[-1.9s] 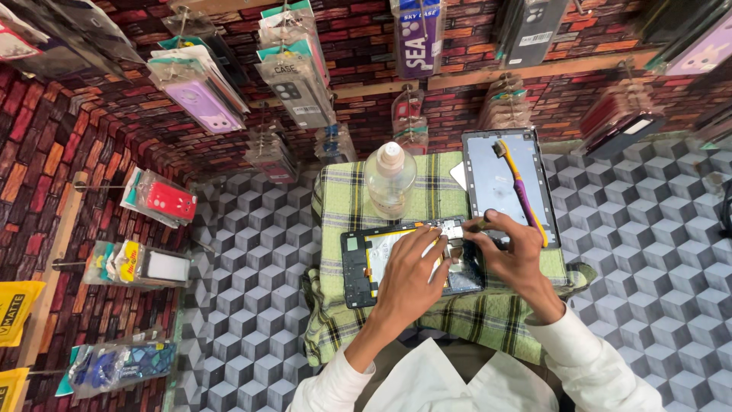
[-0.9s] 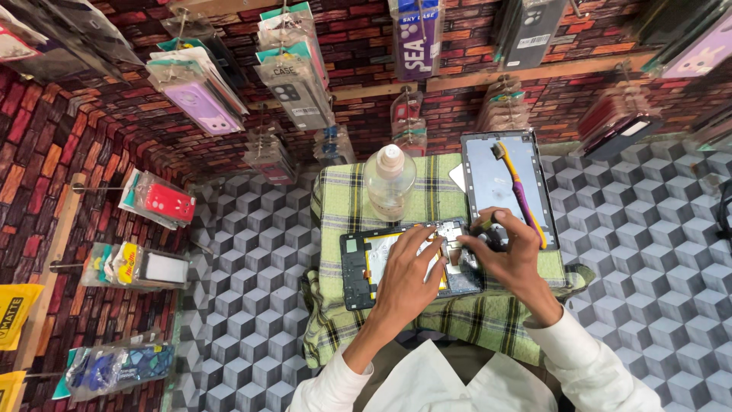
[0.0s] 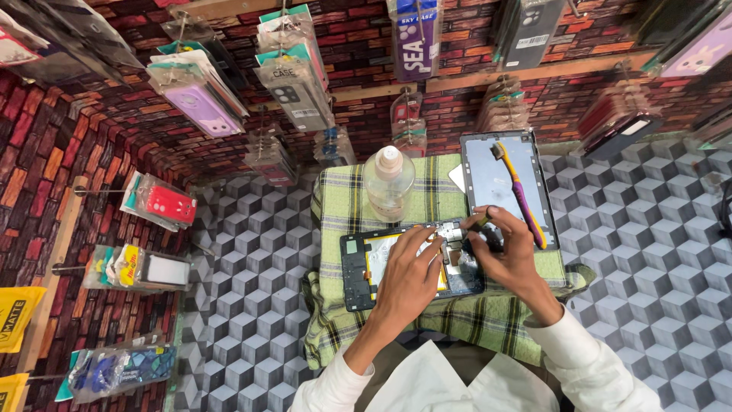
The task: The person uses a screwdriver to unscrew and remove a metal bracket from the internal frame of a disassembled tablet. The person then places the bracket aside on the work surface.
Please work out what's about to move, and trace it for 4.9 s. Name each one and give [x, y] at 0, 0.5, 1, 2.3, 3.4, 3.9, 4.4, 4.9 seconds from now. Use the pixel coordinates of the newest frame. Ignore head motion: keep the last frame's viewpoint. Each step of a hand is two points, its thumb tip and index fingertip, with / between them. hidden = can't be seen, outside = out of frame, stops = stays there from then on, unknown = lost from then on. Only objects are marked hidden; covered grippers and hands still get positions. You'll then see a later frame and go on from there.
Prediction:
black and green precision screwdriver: [472, 222] [477, 224] [471, 225] [469, 222] [494, 214] [489, 218] [474, 227] [474, 222]
left hand: [439, 258]/[439, 237] [432, 257]/[438, 235] [434, 258]/[439, 238] [430, 259]/[439, 238] [467, 276]/[454, 238] stops
right hand: [470, 236]/[492, 211] [472, 235]/[496, 210] [460, 233]/[485, 213] [468, 235]/[486, 209] [479, 224]/[517, 195] [476, 227]/[509, 199] [468, 235]/[484, 217] [467, 235]/[485, 210]

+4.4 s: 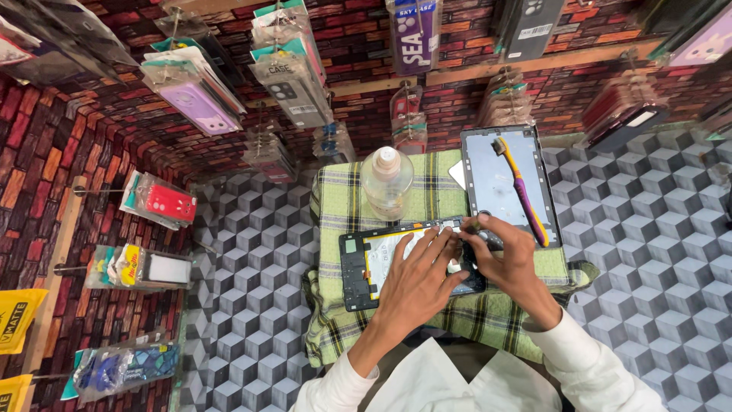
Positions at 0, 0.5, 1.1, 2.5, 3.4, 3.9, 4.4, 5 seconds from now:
black and green precision screwdriver: [474, 224] [473, 219] [471, 221] [487, 221] [487, 215] [508, 211] [540, 201] [529, 202]
right hand: [468, 232]/[484, 214] [467, 232]/[484, 207] [461, 230]/[481, 210] [463, 229]/[492, 201] [476, 226]/[507, 203] [489, 220]/[536, 195] [522, 209]/[571, 188] [516, 210]/[562, 181]

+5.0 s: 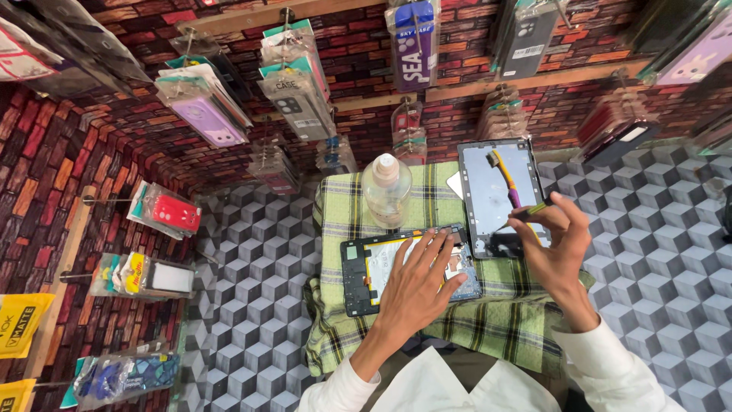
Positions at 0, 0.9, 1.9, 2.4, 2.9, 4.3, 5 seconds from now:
black and green precision screwdriver: [526, 213] [501, 238] [462, 264] [465, 271] [476, 265] [502, 208] [512, 202]
left hand: [463, 276]/[447, 239] [462, 277]/[448, 237] [452, 277]/[449, 238] [444, 275]/[446, 237] [449, 270]/[444, 237] [455, 274]/[451, 243] [455, 273]/[453, 242]
right hand: [514, 220]/[557, 193] [505, 251]/[500, 234] [483, 261]/[465, 240] [478, 260]/[464, 244] [489, 254]/[469, 235] [507, 214]/[507, 205] [516, 202]/[519, 200]

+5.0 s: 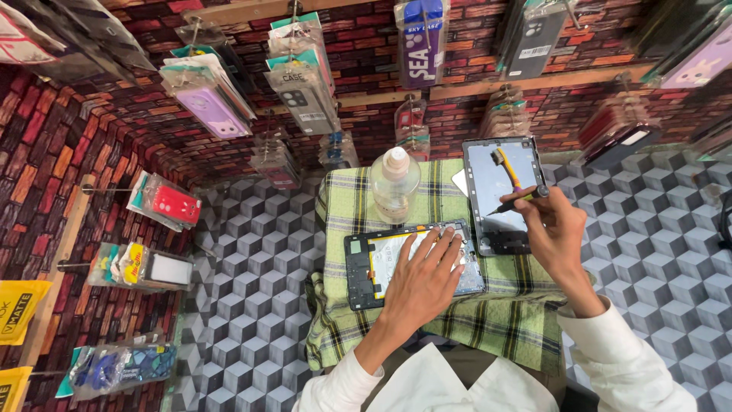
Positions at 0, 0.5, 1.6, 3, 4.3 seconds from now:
black and green precision screwdriver: [516, 200] [515, 203] [520, 202] [521, 205] [474, 200]
right hand: [520, 200]/[523, 198] [518, 201]/[520, 200] [523, 199]/[525, 202] [528, 200]/[537, 187] [479, 197]/[497, 181]

